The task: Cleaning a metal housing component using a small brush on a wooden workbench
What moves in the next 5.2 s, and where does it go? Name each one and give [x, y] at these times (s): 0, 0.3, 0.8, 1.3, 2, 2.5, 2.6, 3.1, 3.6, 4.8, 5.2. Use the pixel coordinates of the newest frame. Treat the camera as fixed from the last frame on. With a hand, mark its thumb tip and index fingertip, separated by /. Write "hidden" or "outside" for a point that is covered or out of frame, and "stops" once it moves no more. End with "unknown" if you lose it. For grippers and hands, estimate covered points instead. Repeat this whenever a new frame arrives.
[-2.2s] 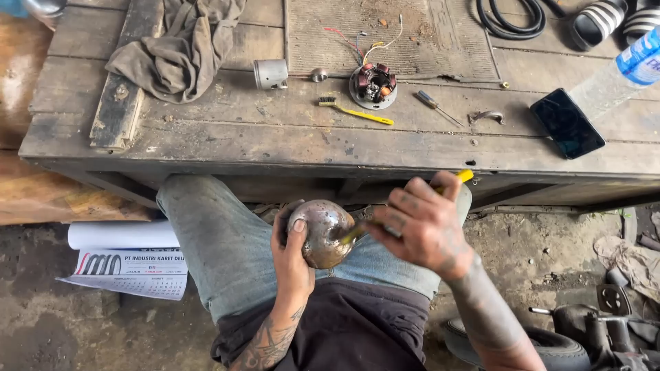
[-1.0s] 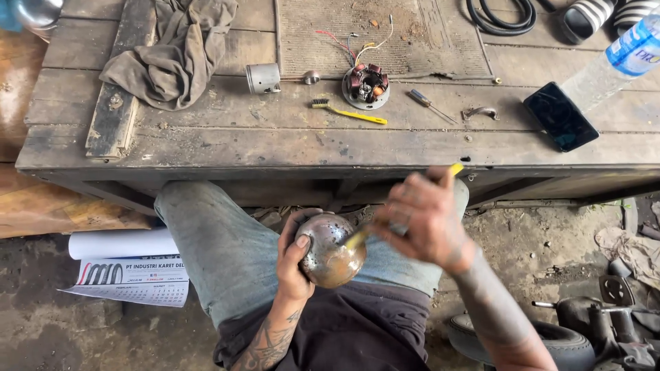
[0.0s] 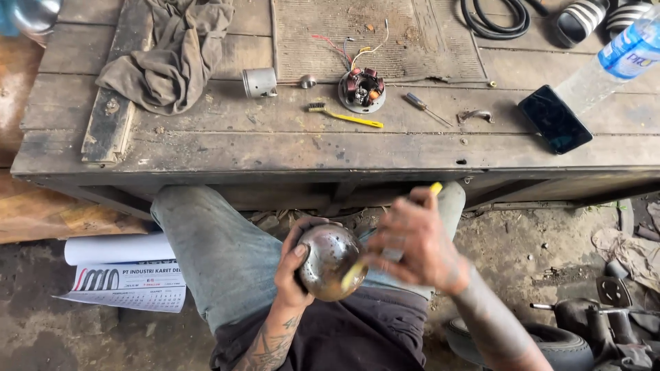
rusty dome-shaped metal housing: [330, 262] [329, 261] [322, 263] [319, 262] [324, 256] [327, 253] [328, 255] [329, 253] [328, 255] [327, 250] [324, 248]
yellow-handled wire brush: [360, 269] [361, 254] [365, 261] [359, 257] [342, 280] [338, 279] [352, 253] [357, 243] [353, 248] [344, 272] [354, 247]
left hand: [303, 254]/[324, 223] [297, 252]/[319, 223] [286, 249]/[315, 221] [285, 247]/[311, 222] [292, 246]/[315, 219] [305, 241]/[317, 220] [305, 239]/[314, 224] [303, 235]/[313, 222] [302, 237]/[314, 222] [307, 228]/[313, 222] [302, 226]/[308, 220]
right hand: [358, 260]/[366, 251] [363, 241]/[373, 236] [372, 252]/[381, 243] [365, 249]/[370, 240] [343, 269]/[353, 261] [340, 266]/[348, 257] [353, 242]/[370, 235] [363, 231]/[374, 225] [360, 235]/[373, 230] [345, 261]/[359, 256] [360, 238]/[373, 233]

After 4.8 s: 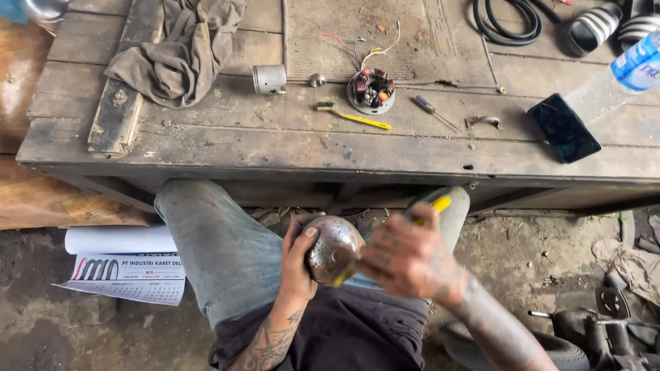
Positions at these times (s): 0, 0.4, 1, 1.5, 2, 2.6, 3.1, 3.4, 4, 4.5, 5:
rusty dome-shaped metal housing: [333, 249] [330, 247] [331, 249] [328, 260] [327, 266] [349, 263] [356, 276] [360, 283] [365, 277] [325, 253] [310, 248]
yellow-handled wire brush: [351, 272] [361, 248] [359, 240] [434, 195] [381, 263] [427, 265] [405, 271] [412, 263] [420, 250] [384, 243] [355, 244]
left hand: [313, 226]/[320, 220] [308, 224]/[315, 218] [309, 227]/[316, 219] [293, 252]/[309, 222] [285, 270]/[308, 223] [335, 275]/[334, 224] [368, 296]/[356, 237] [367, 297]/[363, 240] [330, 253]/[365, 244] [277, 239]/[316, 223] [270, 246]/[297, 226]
right hand: [353, 262]/[367, 257] [369, 239]/[382, 235] [368, 229]/[381, 229] [446, 189]/[443, 199] [355, 324]/[363, 258] [377, 295]/[411, 277] [380, 311]/[402, 283] [387, 308]/[402, 278] [397, 293]/[410, 267] [389, 253]/[378, 255] [367, 272]/[354, 236]

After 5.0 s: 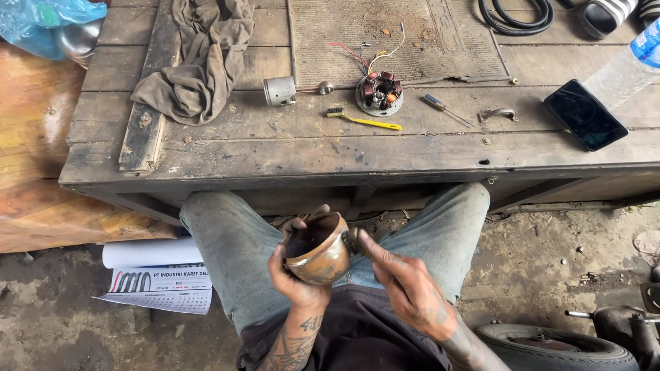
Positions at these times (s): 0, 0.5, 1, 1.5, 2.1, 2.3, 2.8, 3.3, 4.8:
rusty dome-shaped metal housing: [318, 249] [317, 249] [328, 252] [342, 258] [338, 248] [337, 247] [339, 249] [333, 243] [336, 254]
yellow-handled wire brush: [360, 242] [356, 244] [360, 265] [392, 234] [383, 238] [373, 247] [364, 258] [365, 250] [410, 215]
left hand: [279, 249]/[303, 229] [280, 250]/[303, 231] [289, 229]/[320, 228] [305, 237]/[330, 227] [321, 243]/[317, 226] [323, 246]/[317, 230] [333, 249]/[322, 234] [328, 245]/[313, 235] [303, 243]/[315, 233]
right hand: [374, 269]/[358, 234] [371, 273]/[358, 238] [376, 274]/[348, 256] [401, 241]/[398, 226] [395, 243]/[390, 229] [386, 248]/[380, 238] [379, 259]/[372, 249] [383, 248]/[376, 239] [416, 221]/[413, 211]

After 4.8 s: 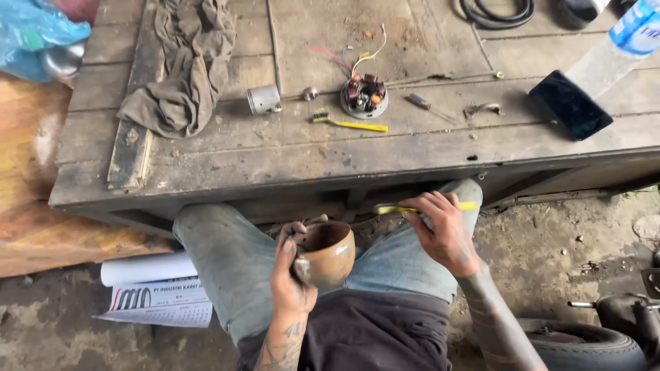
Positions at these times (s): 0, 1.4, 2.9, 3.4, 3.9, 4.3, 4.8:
rusty dome-shaped metal housing: [325, 254] [313, 268] [313, 252] [307, 252] [312, 253] [313, 257] [309, 262]
yellow-handled wire brush: [398, 209] [360, 243] [343, 244] [344, 240] [349, 237] [348, 247] [350, 245]
left hand: [291, 244]/[303, 234] [271, 259]/[307, 228] [279, 245]/[301, 223] [276, 249]/[295, 226] [279, 251]/[299, 226] [278, 253]/[301, 228] [273, 258]/[300, 229]
right hand: [405, 215]/[401, 205] [365, 253]/[362, 245] [348, 260]/[346, 255] [349, 254]/[345, 246] [355, 250]/[353, 245] [356, 262]/[351, 256] [359, 260]/[353, 249]

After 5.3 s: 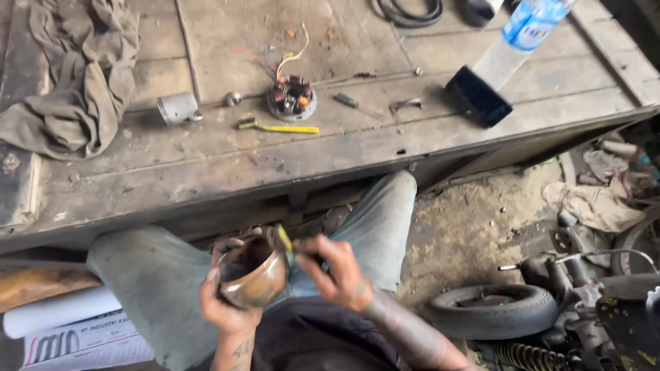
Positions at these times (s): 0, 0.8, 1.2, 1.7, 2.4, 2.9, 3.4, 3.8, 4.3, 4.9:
rusty dome-shaped metal housing: [252, 273] [258, 274] [260, 274] [255, 276] [254, 282] [257, 288] [249, 274] [246, 278] [280, 257] [276, 266]
yellow-handled wire brush: [289, 246] [295, 249] [295, 246] [291, 251] [293, 262] [298, 250] [323, 245] [337, 231] [322, 234] [319, 233]
left hand: [214, 274]/[238, 244] [216, 274]/[244, 247] [221, 278]/[241, 254] [215, 280]/[240, 253] [213, 288]/[238, 260] [212, 299]/[242, 271] [209, 261]/[247, 239] [217, 241]/[266, 233] [241, 269]/[255, 234] [251, 297]/[259, 220]
right hand: [299, 261]/[295, 253] [305, 263]/[300, 256] [305, 260]/[300, 251] [302, 272]/[300, 266] [303, 276]/[299, 269] [309, 265]/[304, 258] [331, 255]/[326, 249] [344, 236]/[338, 225] [316, 254]/[311, 222] [324, 239]/[315, 235]

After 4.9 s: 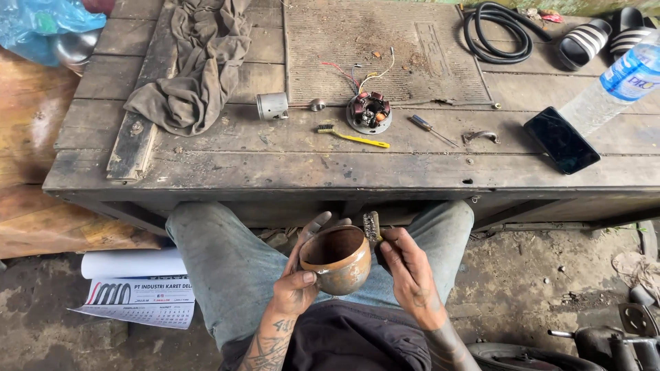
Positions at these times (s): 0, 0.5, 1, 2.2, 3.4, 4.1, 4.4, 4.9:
rusty dome-shaped metal housing: [336, 260] [334, 255] [332, 251] [321, 243] [315, 235] [314, 234] [316, 234] [327, 243]
yellow-handled wire brush: [377, 239] [373, 237] [371, 237] [357, 235] [345, 245] [350, 233] [350, 231] [396, 220]
left hand: [311, 282]/[327, 215] [314, 279]/[325, 216] [318, 273]/[321, 216] [330, 263]/[303, 220] [329, 257]/[295, 217] [330, 254]/[295, 215] [329, 252]/[298, 215] [308, 266]/[308, 213]
right hand: [382, 246]/[374, 241] [376, 247]/[368, 232] [374, 251]/[370, 244] [364, 250]/[361, 238] [354, 260]/[349, 243] [359, 248]/[354, 233] [358, 247]/[354, 235] [401, 224]/[393, 222]

